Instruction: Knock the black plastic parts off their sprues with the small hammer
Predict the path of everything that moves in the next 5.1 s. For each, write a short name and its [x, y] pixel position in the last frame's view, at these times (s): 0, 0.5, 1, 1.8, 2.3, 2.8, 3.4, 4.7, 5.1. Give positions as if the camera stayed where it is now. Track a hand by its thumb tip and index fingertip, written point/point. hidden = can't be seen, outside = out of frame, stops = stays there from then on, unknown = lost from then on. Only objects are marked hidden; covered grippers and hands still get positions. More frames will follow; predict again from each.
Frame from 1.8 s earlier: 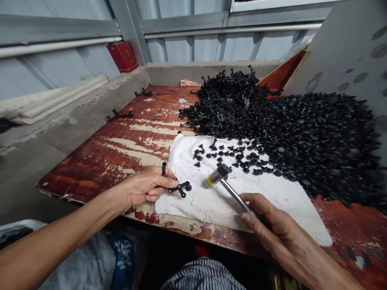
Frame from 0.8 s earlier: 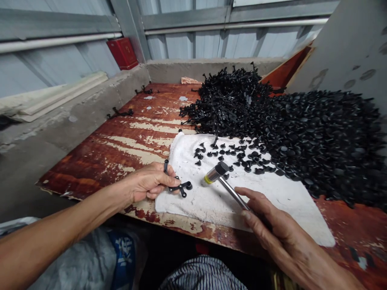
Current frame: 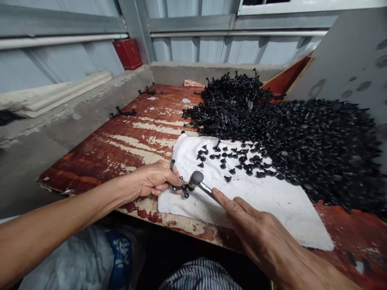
small hammer with a yellow tip: [210, 192] [218, 167] [245, 180] [252, 185] [246, 177] [241, 171] [230, 161] [245, 174] [243, 174]
black branched plastic sprue: [180, 186] [180, 183] [195, 184] [201, 181] [200, 181] [200, 180] [200, 180] [180, 163] [181, 167]
left hand: [186, 185]/[177, 178] [191, 180]/[181, 175] [205, 173]/[194, 178] [209, 170]/[200, 176] [206, 172]/[198, 177] [207, 171]/[198, 177] [208, 173]/[198, 178] [187, 156]/[181, 161] [191, 166]/[180, 167]
right hand: [243, 225]/[216, 187] [240, 193]/[217, 167] [257, 196]/[236, 172] [261, 198]/[247, 178] [262, 195]/[243, 170] [256, 189]/[240, 164] [254, 194]/[235, 160] [255, 189]/[240, 167] [254, 189]/[241, 169]

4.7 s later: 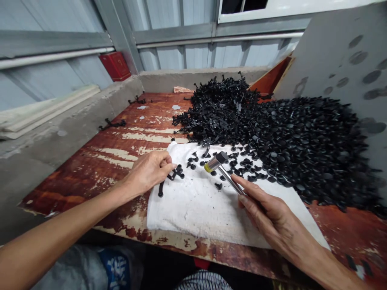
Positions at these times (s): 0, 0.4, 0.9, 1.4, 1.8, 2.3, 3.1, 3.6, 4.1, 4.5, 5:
small hammer with a yellow tip: [232, 182] [231, 181] [232, 181] [232, 180] [232, 180] [232, 180] [233, 180] [233, 180] [226, 175] [212, 163] [215, 165]
black branched plastic sprue: [168, 175] [169, 179] [176, 173] [177, 173] [180, 168] [168, 171] [175, 175] stops
left hand: [175, 166]/[169, 172] [179, 177]/[168, 179] [188, 163]/[181, 168] [186, 160]/[182, 166] [193, 155]/[185, 160] [180, 160]/[170, 167] [189, 165]/[182, 170] [190, 165]/[182, 171] [190, 166]/[182, 171] [188, 165]/[183, 171] [186, 165]/[181, 171]
right hand: [243, 197]/[227, 175] [242, 197]/[228, 177] [243, 196]/[229, 176] [244, 195]/[230, 176] [244, 195]/[230, 175] [244, 195]/[230, 176] [242, 196]/[230, 176] [244, 196]/[230, 175] [243, 193]/[223, 166] [237, 190]/[211, 159] [234, 183]/[214, 158]

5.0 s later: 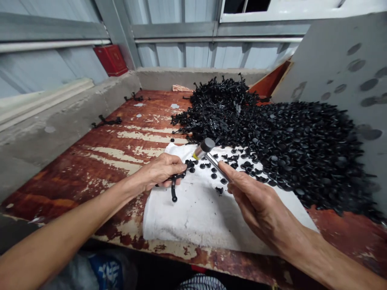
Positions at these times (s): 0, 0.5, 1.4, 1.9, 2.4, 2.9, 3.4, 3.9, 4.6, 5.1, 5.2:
small hammer with a yellow tip: [218, 168] [234, 184] [222, 176] [230, 181] stops
right hand: [238, 188]/[218, 162] [248, 203]/[232, 181] [239, 191]/[219, 169] [243, 198]/[228, 176] [246, 199]/[231, 174] [246, 198]/[231, 174] [245, 199]/[231, 174] [246, 200]/[231, 176] [245, 199]/[232, 175] [246, 199]/[231, 177] [244, 200]/[228, 178]

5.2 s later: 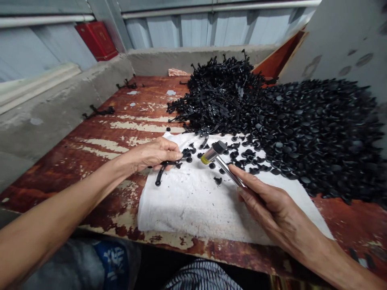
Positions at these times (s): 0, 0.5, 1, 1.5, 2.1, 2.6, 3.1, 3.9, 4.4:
small hammer with a yellow tip: [230, 173] [207, 158] [212, 149] [228, 172] [232, 171] [226, 166] [238, 171] [243, 177] [235, 175]
black branched plastic sprue: [166, 164] [166, 165] [167, 165] [171, 169] [168, 175] [178, 176] [171, 162] stops
left hand: [185, 157]/[174, 163] [185, 159]/[175, 163] [187, 159]/[175, 163] [186, 156]/[181, 166] [188, 165]/[183, 175] [196, 164]/[186, 170] [179, 160]/[170, 157] [180, 160]/[172, 156] [181, 159]/[172, 153]
right hand: [243, 190]/[226, 167] [227, 177]/[204, 152] [234, 180]/[212, 149] [240, 189]/[223, 164] [241, 187]/[228, 165] [211, 174]/[219, 180] [223, 181]/[229, 190] [229, 189]/[236, 200] [232, 187]/[228, 191]

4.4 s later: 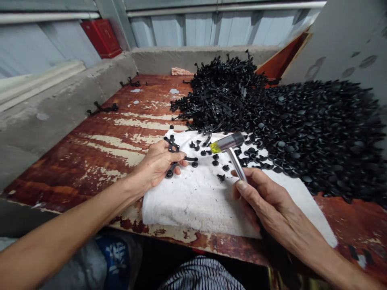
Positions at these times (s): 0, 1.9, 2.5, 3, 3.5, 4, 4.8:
small hammer with a yellow tip: [239, 171] [256, 158] [254, 162] [252, 161] [254, 166] [251, 185] [267, 205]
black branched plastic sprue: [177, 157] [110, 102] [104, 106] stops
black branched plastic sprue: hidden hidden hidden [193, 161] [202, 173] [203, 174] [207, 177]
left hand: [185, 156]/[177, 150] [128, 108]/[107, 104] [179, 115]/[184, 110] [208, 164]/[195, 165] [219, 174]/[208, 171] [212, 174]/[203, 167] [214, 176]/[204, 169]
right hand: [236, 182]/[232, 186] [262, 164]/[250, 148] [261, 164]/[245, 153] [259, 168]/[243, 153] [255, 173]/[240, 170] [268, 204]/[249, 193] [285, 230]/[264, 200]

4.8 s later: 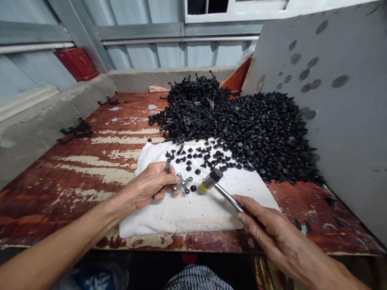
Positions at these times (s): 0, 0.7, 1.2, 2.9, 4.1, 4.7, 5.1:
small hammer with a yellow tip: [229, 198] [231, 195] [231, 195] hidden [229, 195] [231, 184] [209, 173]
black branched plastic sprue: [178, 181] [181, 186] [181, 187] [182, 191] [174, 184] [181, 194] [192, 212]
left hand: [183, 180]/[175, 175] [186, 186]/[179, 182] [185, 186]/[180, 181] [185, 186]/[182, 185] [192, 183]/[177, 181] [200, 188]/[191, 182] [215, 208]/[203, 207]

